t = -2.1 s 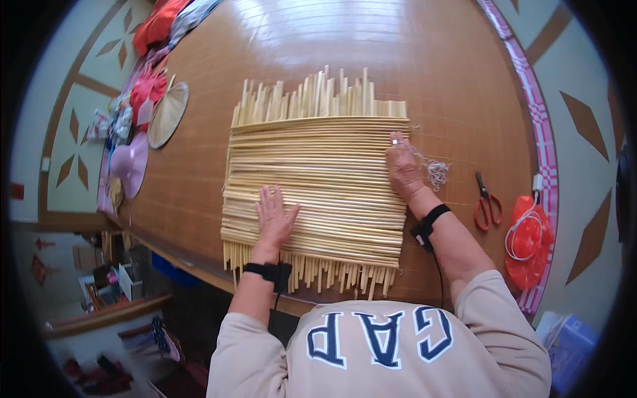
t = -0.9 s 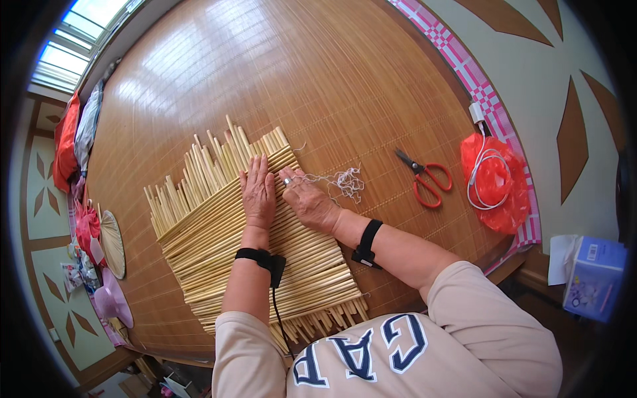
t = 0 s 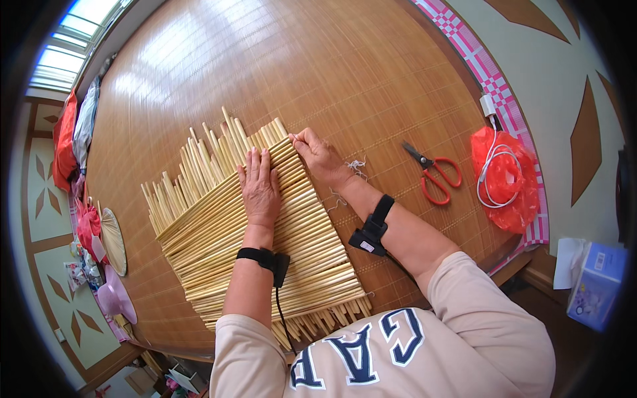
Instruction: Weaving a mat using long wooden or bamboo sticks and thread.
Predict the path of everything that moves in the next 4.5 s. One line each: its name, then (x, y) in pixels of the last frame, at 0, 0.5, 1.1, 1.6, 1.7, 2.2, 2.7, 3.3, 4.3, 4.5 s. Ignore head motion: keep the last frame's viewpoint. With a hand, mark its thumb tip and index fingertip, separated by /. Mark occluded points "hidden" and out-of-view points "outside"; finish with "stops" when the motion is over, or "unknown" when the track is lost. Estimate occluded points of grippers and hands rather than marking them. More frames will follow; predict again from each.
right hand: (296, 139)/(296, 140) (300, 137)/(299, 140) (309, 154)/(303, 156) (308, 139)/(301, 140) (300, 141)/(295, 143) (309, 161)/(305, 164) (327, 166)/(323, 167) (314, 187)/(313, 188) (313, 172)/(310, 172) (310, 162)/(306, 162)

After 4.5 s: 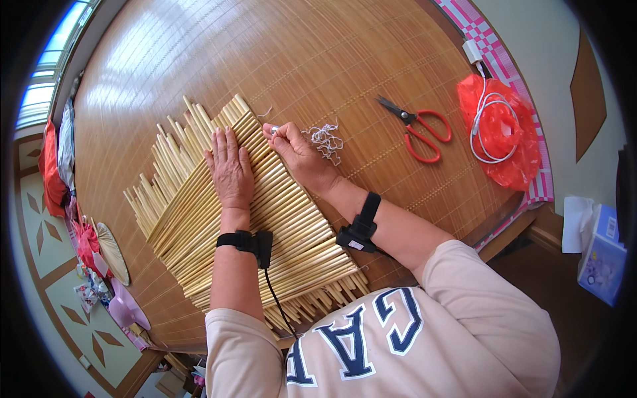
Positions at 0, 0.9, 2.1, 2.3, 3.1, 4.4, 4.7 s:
white thread with needle: (324, 140) (325, 135) (322, 144) (321, 145) (322, 146) (416, 143) (410, 77)
right hand: (277, 135)/(273, 135) (265, 122)/(263, 123) (308, 180)/(304, 181) (308, 179)/(303, 180) (315, 189)/(310, 187) (498, 44)/(490, 41) outside

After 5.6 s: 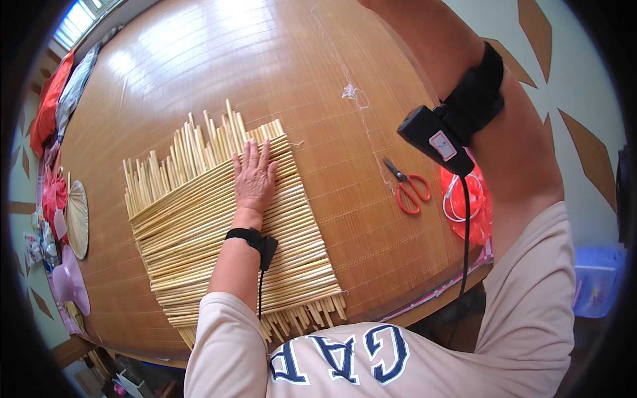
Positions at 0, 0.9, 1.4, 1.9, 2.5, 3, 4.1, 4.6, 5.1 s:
white thread with needle: (350, 94) (295, 210) (441, 211) (480, 287) (373, 167) (396, 194) hidden (350, 119) (402, 199)
right hand: outside (399, 321)/(402, 322) unknown

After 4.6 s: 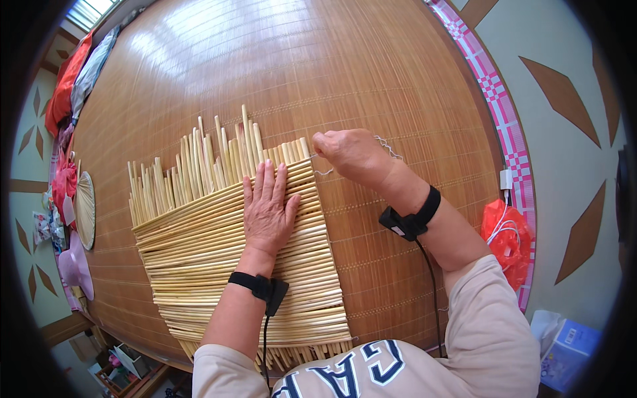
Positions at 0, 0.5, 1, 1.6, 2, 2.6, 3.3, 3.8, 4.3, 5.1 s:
white thread with needle: (390, 149) (435, 258) (437, 258) (385, 147) (439, 262) (443, 273) (433, 248) (433, 253) (438, 262) (446, 280)
right hand: (323, 145)/(324, 143) (323, 142)/(324, 143) (329, 136)/(333, 134) (321, 146)/(324, 143) (319, 138)/(317, 138) (310, 140)/(312, 141) (326, 131)/(325, 131) (319, 141)/(318, 140) (313, 144)/(311, 142) (302, 147)/(305, 146)

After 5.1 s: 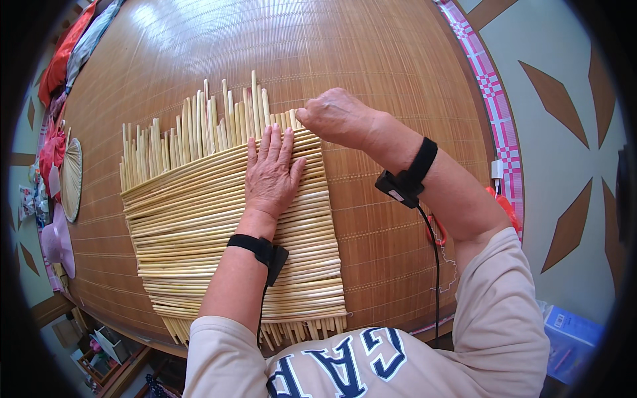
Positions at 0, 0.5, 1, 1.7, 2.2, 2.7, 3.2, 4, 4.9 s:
white thread with needle: (444, 254) (445, 254) (446, 255) (447, 255) (446, 255) (444, 255) (446, 256) (426, 223) (426, 224)

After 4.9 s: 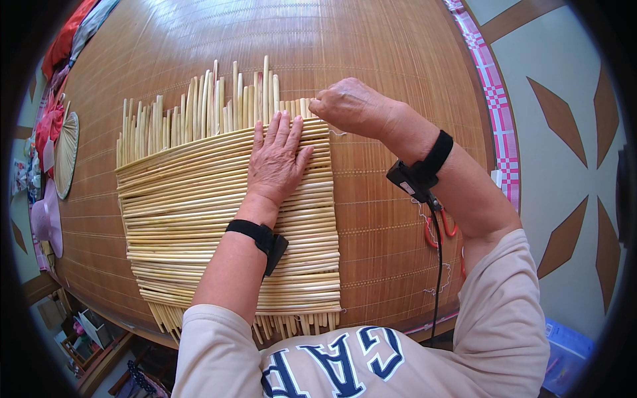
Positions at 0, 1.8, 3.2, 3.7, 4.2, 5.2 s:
white thread with needle: (426, 224) (424, 219) (423, 223) (423, 227) (423, 227) (439, 262)

